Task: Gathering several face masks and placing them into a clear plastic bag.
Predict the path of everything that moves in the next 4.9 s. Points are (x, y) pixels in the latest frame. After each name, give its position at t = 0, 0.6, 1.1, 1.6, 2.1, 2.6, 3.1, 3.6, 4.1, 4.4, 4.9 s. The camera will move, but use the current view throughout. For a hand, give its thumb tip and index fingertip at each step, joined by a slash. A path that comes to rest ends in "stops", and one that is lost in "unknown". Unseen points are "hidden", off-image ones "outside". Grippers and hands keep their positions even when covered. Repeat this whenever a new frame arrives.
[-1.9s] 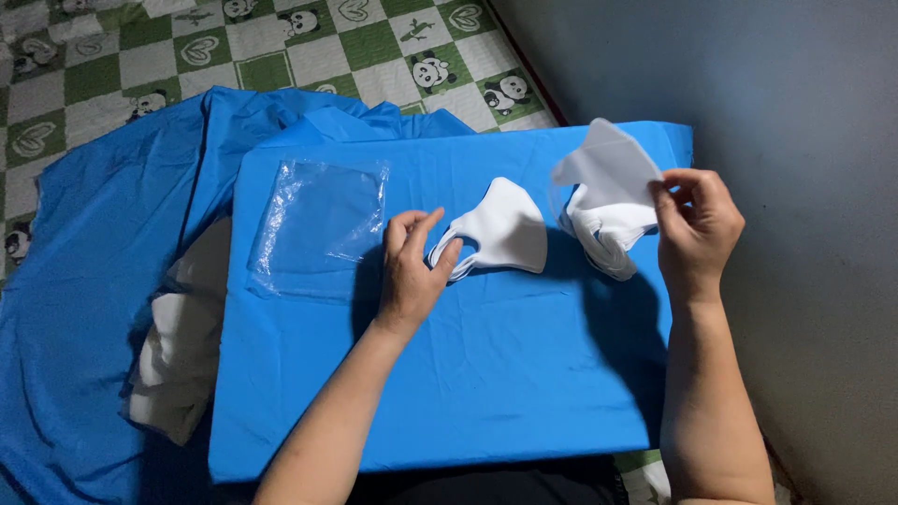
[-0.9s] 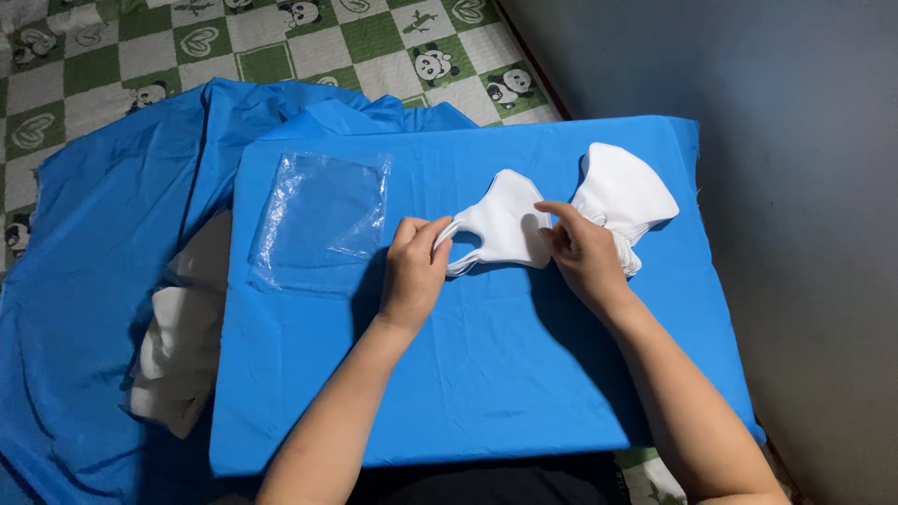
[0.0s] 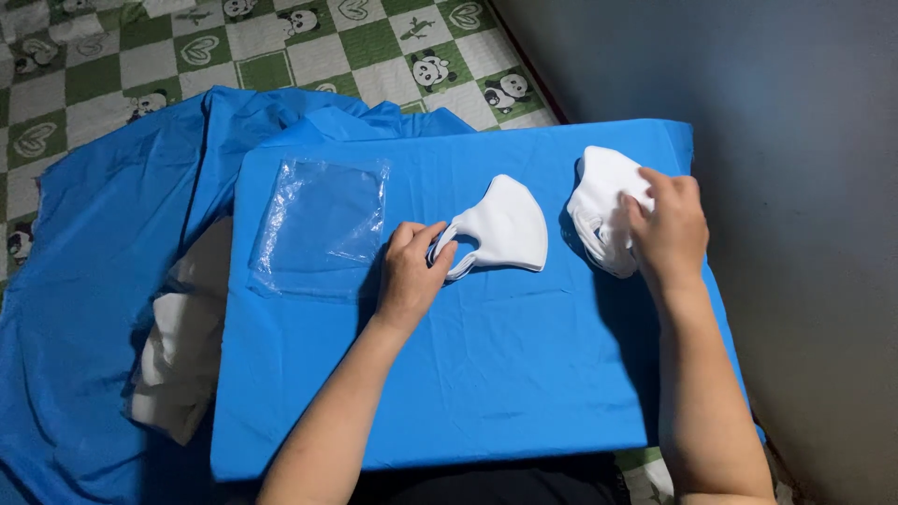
white face mask: (612, 189) (617, 188) (616, 185) (618, 184) (508, 221) (500, 220) (498, 224) stops
white face mask: hidden hidden hidden hidden (620, 187) (620, 187) (620, 187) (620, 187) (616, 190) (616, 186) (559, 199)
left hand: (456, 247)/(445, 226) (455, 247)/(445, 227) (454, 247)/(444, 227) (457, 245)/(443, 221) (474, 258)/(457, 203) (444, 240)/(445, 213) (439, 248)/(446, 229) (453, 245)/(444, 221) (454, 245)/(445, 221) (453, 244)/(444, 221) (481, 256)/(445, 192)
right hand: (628, 203)/(641, 175) (626, 212)/(660, 180) (623, 212)/(651, 169) (651, 187)/(657, 183) (547, 232)/(549, 206) (538, 234)/(538, 200) (537, 238)/(524, 223) (594, 209)/(593, 182) (623, 214)/(658, 183) (639, 201)/(658, 183) (597, 214)/(601, 200)

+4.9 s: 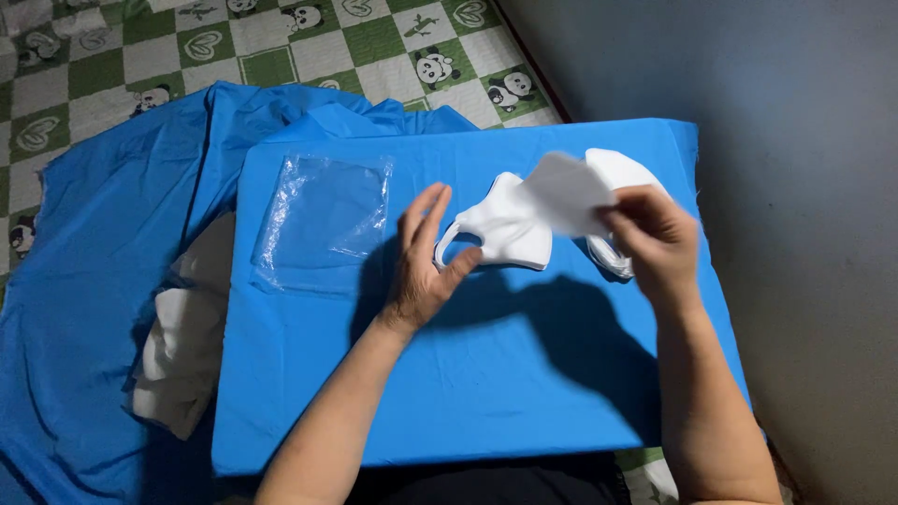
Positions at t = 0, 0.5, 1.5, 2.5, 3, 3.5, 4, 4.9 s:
white face mask: (564, 196) (513, 210) (500, 223) stops
white face mask: (624, 174) (624, 174) (624, 174) (620, 189) (619, 187) (617, 184) (618, 185) (545, 221)
left hand: (485, 253)/(450, 188) (451, 232)/(449, 201) (448, 246)/(453, 225) (461, 239)/(448, 220) (462, 240)/(447, 221) (461, 239)/(447, 221) (462, 240)/(446, 220) (489, 264)/(466, 193)
right hand: (602, 212)/(606, 198) (556, 223)/(563, 183) (545, 238)/(533, 218) (624, 206)/(657, 181) (624, 205)/(661, 175) (623, 207)/(658, 165) (625, 205)/(656, 167) (601, 213)/(603, 199)

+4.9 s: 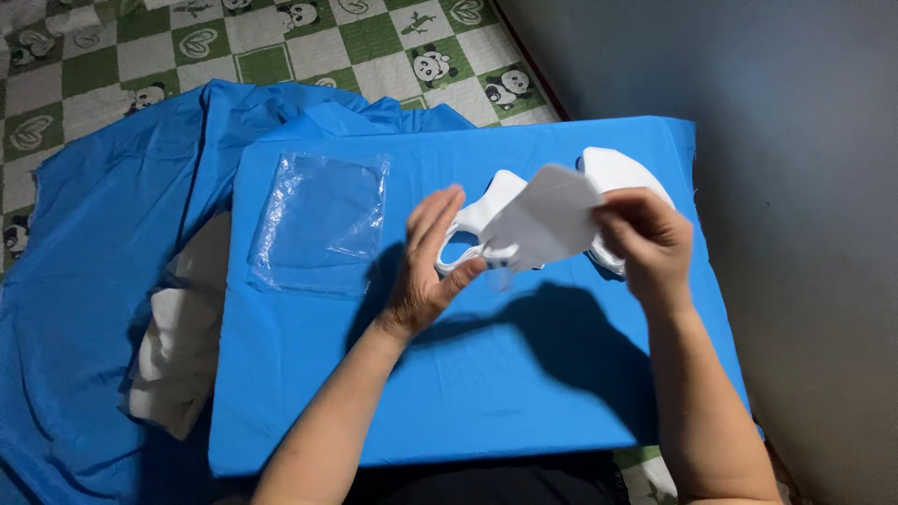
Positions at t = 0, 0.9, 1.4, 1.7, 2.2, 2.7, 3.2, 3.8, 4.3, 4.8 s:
white face mask: (543, 219) (503, 218) (499, 219) (507, 220) (507, 220) (507, 220) (507, 220) hidden hidden hidden
white face mask: (622, 174) (622, 174) (622, 174) (622, 174) (622, 174) (618, 185) (619, 181) (522, 208) (506, 214) (501, 218)
left hand: (487, 262)/(464, 191) (450, 241)/(448, 212) (449, 244)/(448, 221) (457, 240)/(445, 216) (457, 238)/(443, 215) (456, 238)/(441, 216) (455, 239)/(440, 214) (483, 254)/(458, 187) (449, 238)/(449, 208) (444, 243)/(450, 219)
right hand: (598, 211)/(601, 197) (538, 222)/(528, 200) (542, 228)/(528, 214) (595, 200)/(596, 171) (629, 205)/(666, 175) (629, 206)/(662, 172) (657, 187)/(665, 184) (570, 223)/(573, 193) (545, 227)/(545, 188) (540, 233)/(528, 214)

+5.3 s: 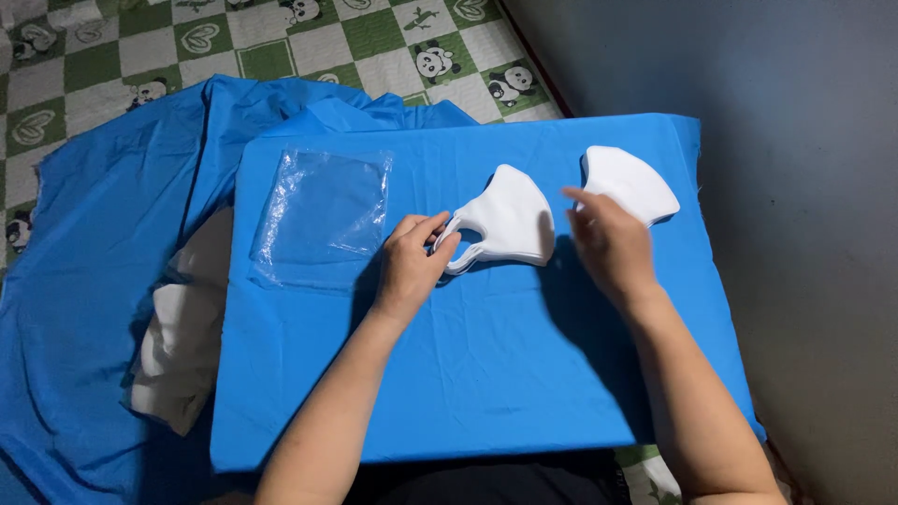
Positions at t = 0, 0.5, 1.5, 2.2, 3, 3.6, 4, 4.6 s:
white face mask: (630, 184) (630, 184) (620, 185) (627, 168) (511, 203) (504, 217) stops
right hand: (569, 214)/(562, 191) (628, 207)/(669, 173) (628, 208)/(657, 163) (666, 178)/(670, 172) (546, 223)/(557, 175) (543, 236)/(532, 211) (551, 230)/(545, 203) (634, 208)/(669, 177)

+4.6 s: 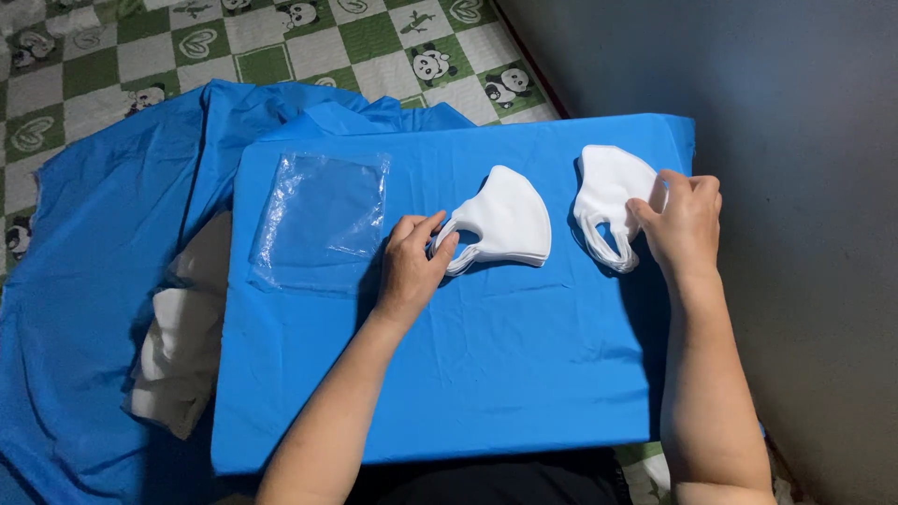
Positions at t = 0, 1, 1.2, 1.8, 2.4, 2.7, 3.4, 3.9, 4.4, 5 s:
white face mask: (620, 187) (607, 167) (540, 211) (514, 200) (502, 216) (501, 215) (506, 210) stops
white face mask: hidden hidden (621, 185) (621, 185) (621, 185) (621, 185) (621, 185) (619, 189) (619, 186) (545, 219)
left hand: (458, 237)/(444, 215) (463, 238)/(437, 197) (489, 269)/(459, 188) (446, 228)/(444, 195) (447, 241)/(448, 212) (446, 242)/(450, 215) (455, 240)/(444, 213) (452, 239)/(442, 214) (452, 239)/(440, 212) (505, 274)/(476, 195)
right hand: (631, 208)/(665, 176) (651, 185)/(654, 172) (594, 211)/(596, 199) (558, 215)/(567, 176) (544, 227)/(533, 202) (545, 229)/(532, 207) (634, 199)/(667, 164) (628, 206)/(661, 177) (640, 200)/(663, 182) (594, 217)/(602, 198)

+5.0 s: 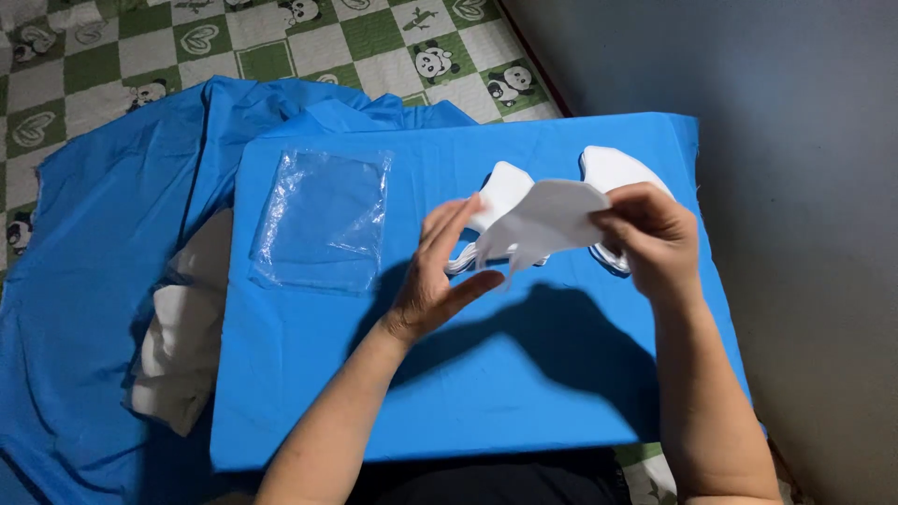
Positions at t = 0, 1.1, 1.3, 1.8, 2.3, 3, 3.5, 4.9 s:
white face mask: (547, 219) (504, 212) stops
left hand: (507, 274)/(477, 195) (459, 236)/(452, 209) (457, 239)/(453, 209) (448, 237)/(452, 214) (459, 239)/(449, 210) (457, 235)/(447, 211) (460, 232)/(446, 209) (464, 234)/(442, 204)
right hand: (596, 217)/(604, 197) (545, 224)/(533, 200) (545, 226)/(531, 205) (545, 226)/(532, 210) (593, 199)/(591, 171) (632, 208)/(663, 169) (633, 206)/(662, 165) (649, 187)/(654, 177)

